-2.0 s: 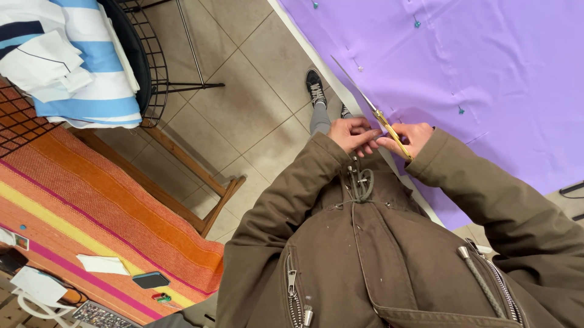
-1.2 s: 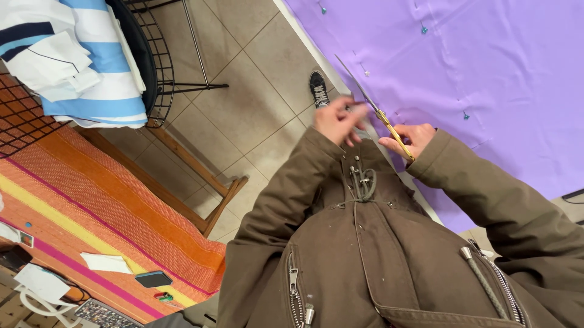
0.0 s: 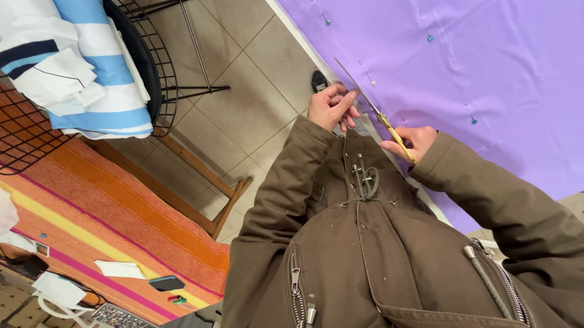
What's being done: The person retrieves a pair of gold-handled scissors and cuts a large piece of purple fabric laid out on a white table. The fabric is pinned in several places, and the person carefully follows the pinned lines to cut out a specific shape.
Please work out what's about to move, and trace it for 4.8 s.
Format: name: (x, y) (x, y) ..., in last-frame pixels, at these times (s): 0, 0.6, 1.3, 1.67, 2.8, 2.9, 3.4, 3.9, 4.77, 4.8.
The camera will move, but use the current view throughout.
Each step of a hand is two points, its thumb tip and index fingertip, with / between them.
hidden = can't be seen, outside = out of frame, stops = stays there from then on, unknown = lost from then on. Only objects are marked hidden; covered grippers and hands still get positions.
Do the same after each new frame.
gold-handled scissors: (380, 117) (374, 109) (364, 98) (363, 96) (357, 92) (358, 89) (357, 89) (354, 89) (341, 67) (341, 67)
large pinned purple fabric: (465, 80) (455, 82) (436, 77) (431, 77) (425, 60) (431, 55) (430, 44) (425, 41) (414, 33) (413, 33)
left hand: (354, 94)/(355, 97) (353, 95)/(354, 96) (353, 99)/(355, 99) (352, 100)/(353, 99) (328, 62)/(328, 67) (329, 61)/(331, 65) (331, 64)/(332, 69) stops
right hand: (382, 145)/(393, 146) (375, 137)/(392, 141) (366, 128)/(377, 128) (362, 126)/(378, 130) (356, 120)/(368, 117) (357, 120)/(370, 118) (357, 119)/(368, 116) (354, 116)/(362, 112) (340, 97)/(354, 95) (340, 97)/(354, 97)

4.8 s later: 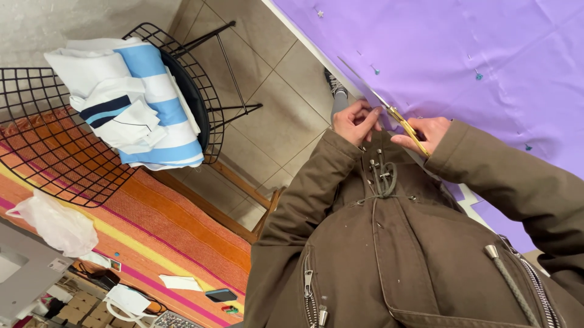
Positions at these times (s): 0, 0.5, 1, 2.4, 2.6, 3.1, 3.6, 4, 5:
gold-handled scissors: (391, 110) (383, 103) (379, 100) (365, 87) (365, 89) (363, 84) (357, 81) (348, 73) (333, 58)
large pinned purple fabric: (464, 76) (460, 70) (456, 67) (439, 59) (440, 49) (444, 39) (437, 35) (433, 32) (429, 28)
left hand: (379, 110)/(380, 112) (379, 113)/(379, 115) (378, 114)/(377, 116) (378, 121)/(378, 122) (363, 106)/(363, 101) (334, 58)/(333, 61) (335, 62)/(336, 62) (335, 65)/(337, 63) (340, 77)/(341, 77)
right hand: (393, 141)/(404, 135) (387, 134)/(407, 132) (382, 130)/(399, 130) (366, 117)/(384, 121) (366, 117)/(382, 122) (364, 116)/(381, 117) (358, 109)/(374, 117) (348, 101)/(368, 112) (333, 84)/(356, 100)

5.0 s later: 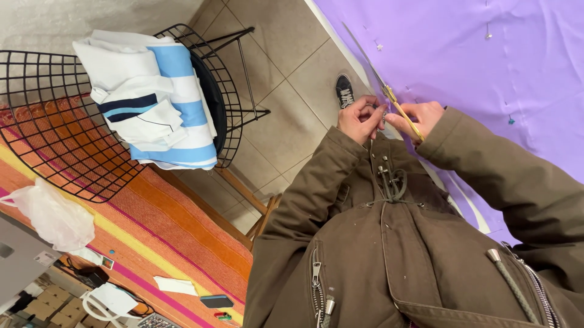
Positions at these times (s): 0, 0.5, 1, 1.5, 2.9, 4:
gold-handled scissors: (388, 91) (384, 83) (379, 77) (375, 69) (372, 76) (362, 58)
large pinned purple fabric: (478, 75) (475, 71) (471, 67) (468, 56) (451, 23) (444, 19)
left hand: (384, 107)/(384, 106) (382, 111)/(383, 108) (384, 111)/(383, 110) (377, 99)/(376, 98) (346, 42)/(346, 47) (346, 50)/(347, 54)
right hand: (387, 116)/(402, 132) (382, 109)/(397, 124) (378, 101)/(389, 114) (374, 95)/(386, 108) (371, 100)/(381, 106) (359, 86)/(372, 95)

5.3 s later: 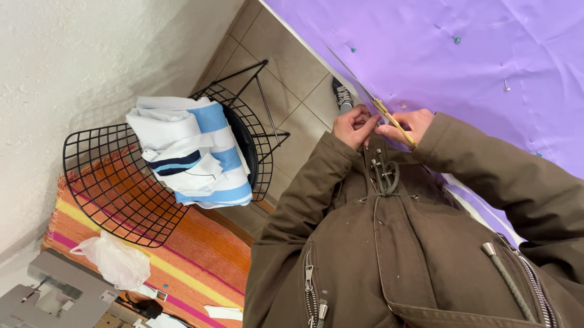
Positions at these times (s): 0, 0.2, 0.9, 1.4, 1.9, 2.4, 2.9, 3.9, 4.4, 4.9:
gold-handled scissors: (378, 104) (378, 103) (372, 98) (442, 124) outside outside outside stops
large pinned purple fabric: (458, 70) (457, 69) (454, 63) (452, 67) (452, 63) (413, 42) (413, 42) outside outside outside
left hand: (377, 117)/(375, 118) (377, 118)/(376, 119) (373, 116)/(373, 115) (350, 99)/(349, 101) (355, 91)/(352, 91) (448, 169)/(449, 163) (539, 274)/(542, 264) (577, 258)/(561, 253) (572, 251)/(561, 245) (571, 250)/(550, 247)
right hand: (381, 131)/(388, 131) (382, 129)/(388, 132) (375, 124)/(381, 127) (441, 147)/(449, 141) (542, 100)/outside outside outside outside outside outside

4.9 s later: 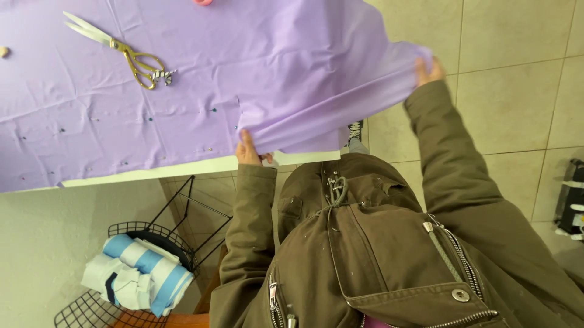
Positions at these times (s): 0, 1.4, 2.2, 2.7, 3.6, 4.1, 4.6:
gold-handled scissors: (120, 47) (120, 47) (120, 47) (139, 26) (70, 64) (49, 188) (49, 189)
large pinned purple fabric: (208, 87) (215, 92) (205, 44) (205, 44) (205, 44) (36, 128) (42, 124)
left hand: (245, 131)/(258, 138) (403, 51)/(408, 39) (219, 232)/(216, 226) (141, 232)/(134, 226) (74, 185)/(55, 183) (72, 186)/(72, 187) (79, 183)/(85, 180)
right hand: (421, 58)/(418, 58) (399, 101)/(402, 93) (179, 87)/(172, 77) (152, 28)/(155, 13) (108, 73)/(108, 56) (84, 185)/(91, 176) (84, 188)/(92, 180)

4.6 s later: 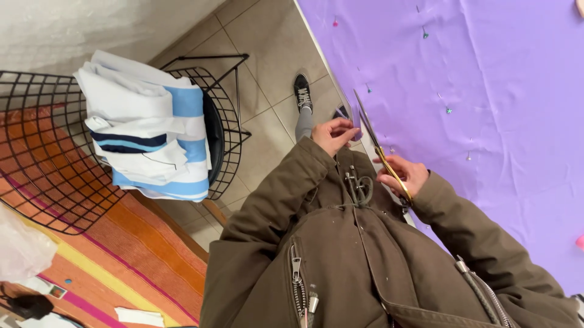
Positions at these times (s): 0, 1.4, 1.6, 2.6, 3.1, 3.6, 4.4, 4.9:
gold-handled scissors: (380, 152) (370, 120) (371, 121) (362, 99) (357, 91) (354, 82) (350, 69) (344, 54)
large pinned purple fabric: (470, 114) (454, 100) (452, 102) (446, 94) (443, 90) (441, 83) (438, 80) (435, 77)
left hand: (355, 130)/(355, 126) (356, 137)/(356, 133) (356, 138)/(355, 134) (356, 142)/(356, 139) (356, 145)/(357, 141) (356, 148)/(356, 145) (355, 152)/(354, 150) (353, 154)/(352, 151)
right hand: (381, 177)/(377, 162) (367, 150)/(370, 150) (367, 152)/(372, 152) (360, 132)/(364, 137) (356, 123)/(360, 131) (354, 113)/(358, 123) (348, 102)/(353, 113) (342, 89)/(348, 104)

